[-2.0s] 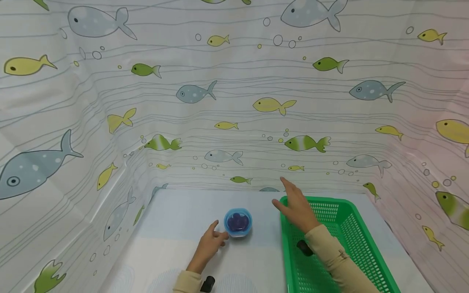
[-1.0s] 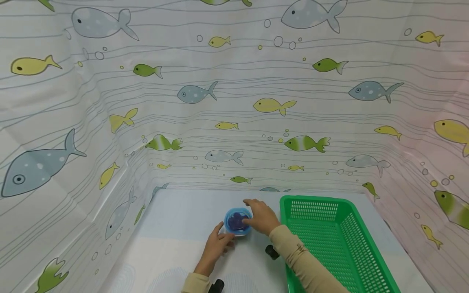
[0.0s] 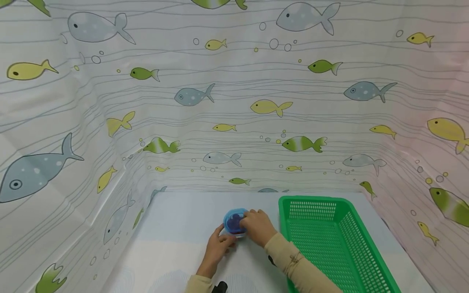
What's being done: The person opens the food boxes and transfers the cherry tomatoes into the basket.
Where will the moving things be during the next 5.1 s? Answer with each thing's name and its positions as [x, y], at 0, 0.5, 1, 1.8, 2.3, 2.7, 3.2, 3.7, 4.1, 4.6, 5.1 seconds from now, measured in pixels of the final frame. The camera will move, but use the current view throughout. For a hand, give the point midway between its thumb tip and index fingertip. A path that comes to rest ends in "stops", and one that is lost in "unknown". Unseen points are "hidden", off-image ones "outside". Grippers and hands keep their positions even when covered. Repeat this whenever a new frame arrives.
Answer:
blue plastic lid: [236, 221] [234, 209] [240, 196] [245, 197] [246, 201] [246, 206] stops
right hand: [239, 229] [237, 210] [249, 196] [253, 202] [252, 206] [253, 212] [250, 210] [247, 203] [239, 208] [228, 223] [227, 232]

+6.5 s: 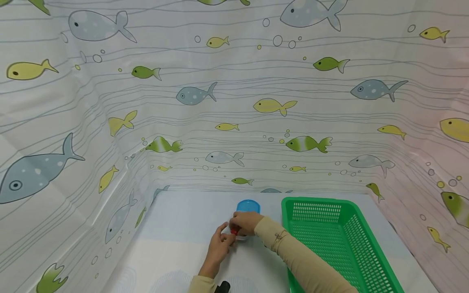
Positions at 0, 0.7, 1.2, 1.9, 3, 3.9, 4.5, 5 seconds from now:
red cherry tomato: hidden hidden [233, 228] [237, 221] [273, 202] [300, 210] [302, 225] [301, 226]
right hand: [231, 234] [231, 232] [230, 231] [235, 222] [269, 207] [296, 214] [299, 230] [299, 223]

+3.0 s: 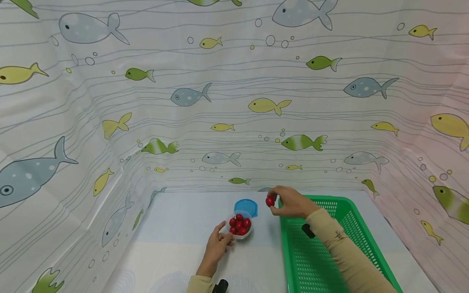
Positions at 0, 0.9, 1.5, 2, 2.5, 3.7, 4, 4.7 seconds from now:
red cherry tomato: [270, 201] [296, 208] [299, 223] stops
right hand: [266, 206] [293, 212] [296, 228] [296, 221] [288, 205] [237, 212] [232, 218] [231, 226]

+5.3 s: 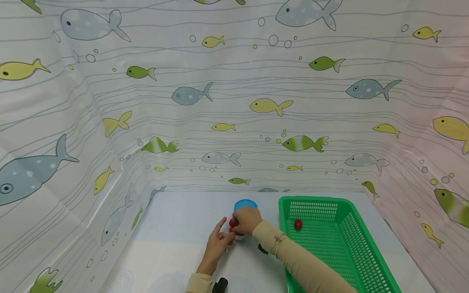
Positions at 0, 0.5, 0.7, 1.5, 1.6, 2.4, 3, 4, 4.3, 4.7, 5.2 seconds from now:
red cherry tomato: hidden hidden hidden [238, 218] [238, 216] [257, 204] [281, 206] [309, 219] [309, 221] [308, 224] [308, 226]
right hand: [230, 227] [230, 227] [230, 226] [231, 220] [231, 219] [250, 207] [275, 208] [303, 221] [303, 224] stops

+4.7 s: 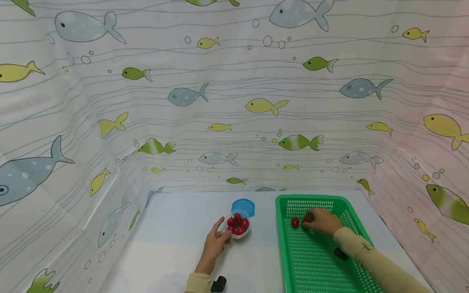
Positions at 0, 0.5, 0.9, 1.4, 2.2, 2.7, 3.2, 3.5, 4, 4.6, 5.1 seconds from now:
right hand: [301, 225] [299, 223] [291, 217] [273, 211] [244, 219] [237, 225] [233, 230] [232, 233] [233, 236] [234, 234] [231, 229]

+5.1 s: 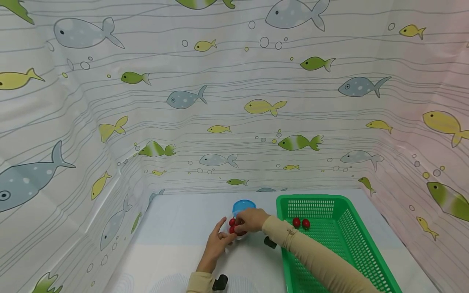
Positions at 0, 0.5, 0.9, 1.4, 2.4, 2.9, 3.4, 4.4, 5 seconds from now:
red cherry tomato: hidden [238, 220] [240, 216] [256, 204] [299, 208] [313, 215] [314, 224] [315, 227] hidden
right hand: [232, 230] [232, 224] [237, 219] [252, 207] [295, 210] [309, 220] [311, 228] [297, 214] [273, 208]

